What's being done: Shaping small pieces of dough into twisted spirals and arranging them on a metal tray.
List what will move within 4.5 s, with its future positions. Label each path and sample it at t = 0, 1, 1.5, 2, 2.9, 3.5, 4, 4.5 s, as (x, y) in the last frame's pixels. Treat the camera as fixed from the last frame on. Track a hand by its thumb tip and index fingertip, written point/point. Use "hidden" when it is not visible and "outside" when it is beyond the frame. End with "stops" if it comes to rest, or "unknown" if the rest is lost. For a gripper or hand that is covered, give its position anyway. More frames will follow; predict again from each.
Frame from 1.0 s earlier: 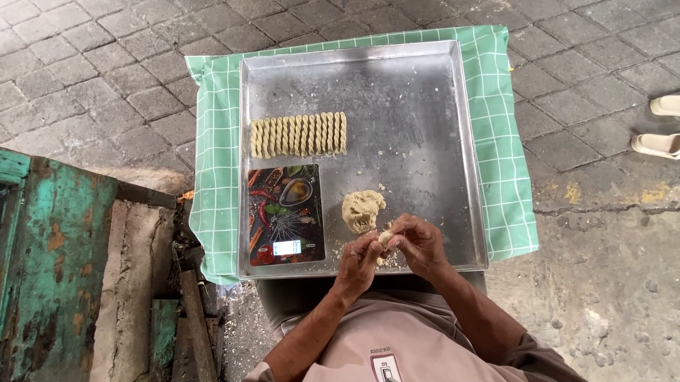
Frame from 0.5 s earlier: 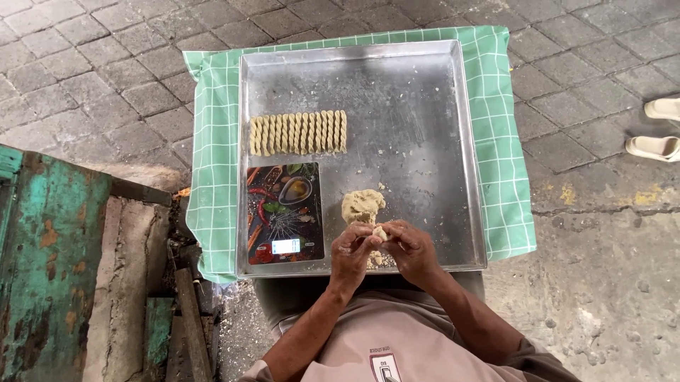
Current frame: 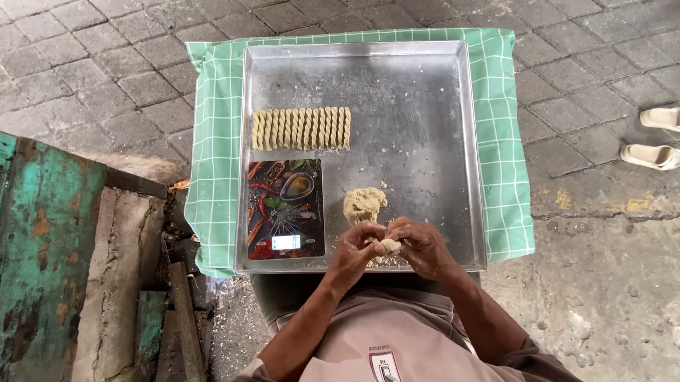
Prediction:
small piece of dough: (390, 246) (388, 243) (382, 234) (384, 235) (379, 229) (377, 228) (386, 226) hidden
left hand: (389, 247)/(388, 237) (387, 243)/(387, 231) (379, 233)/(382, 227) (389, 242)/(386, 229) (381, 234)/(379, 224) (375, 231)/(381, 229) (395, 248)/(390, 231) (427, 314)/(407, 321)
right hand: (389, 249)/(386, 240) (394, 240)/(392, 228) (386, 237)/(385, 223) (388, 231)/(386, 226) (381, 237)/(377, 225) (382, 232)/(382, 228) (390, 223)/(391, 216) (400, 185)/(404, 159)

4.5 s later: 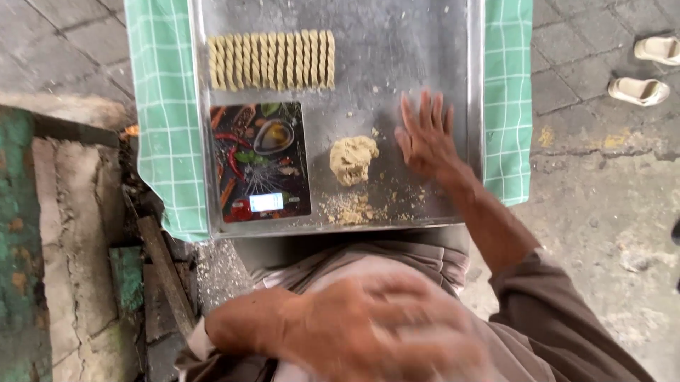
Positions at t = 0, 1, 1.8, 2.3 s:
left hand: (444, 288)/(421, 296) (220, 135)/(197, 126) (229, 143)/(202, 134) (232, 147)/(203, 133)
right hand: (400, 130)/(405, 97) (399, 153)/(410, 118) (402, 162)/(417, 126) (403, 36)/outside

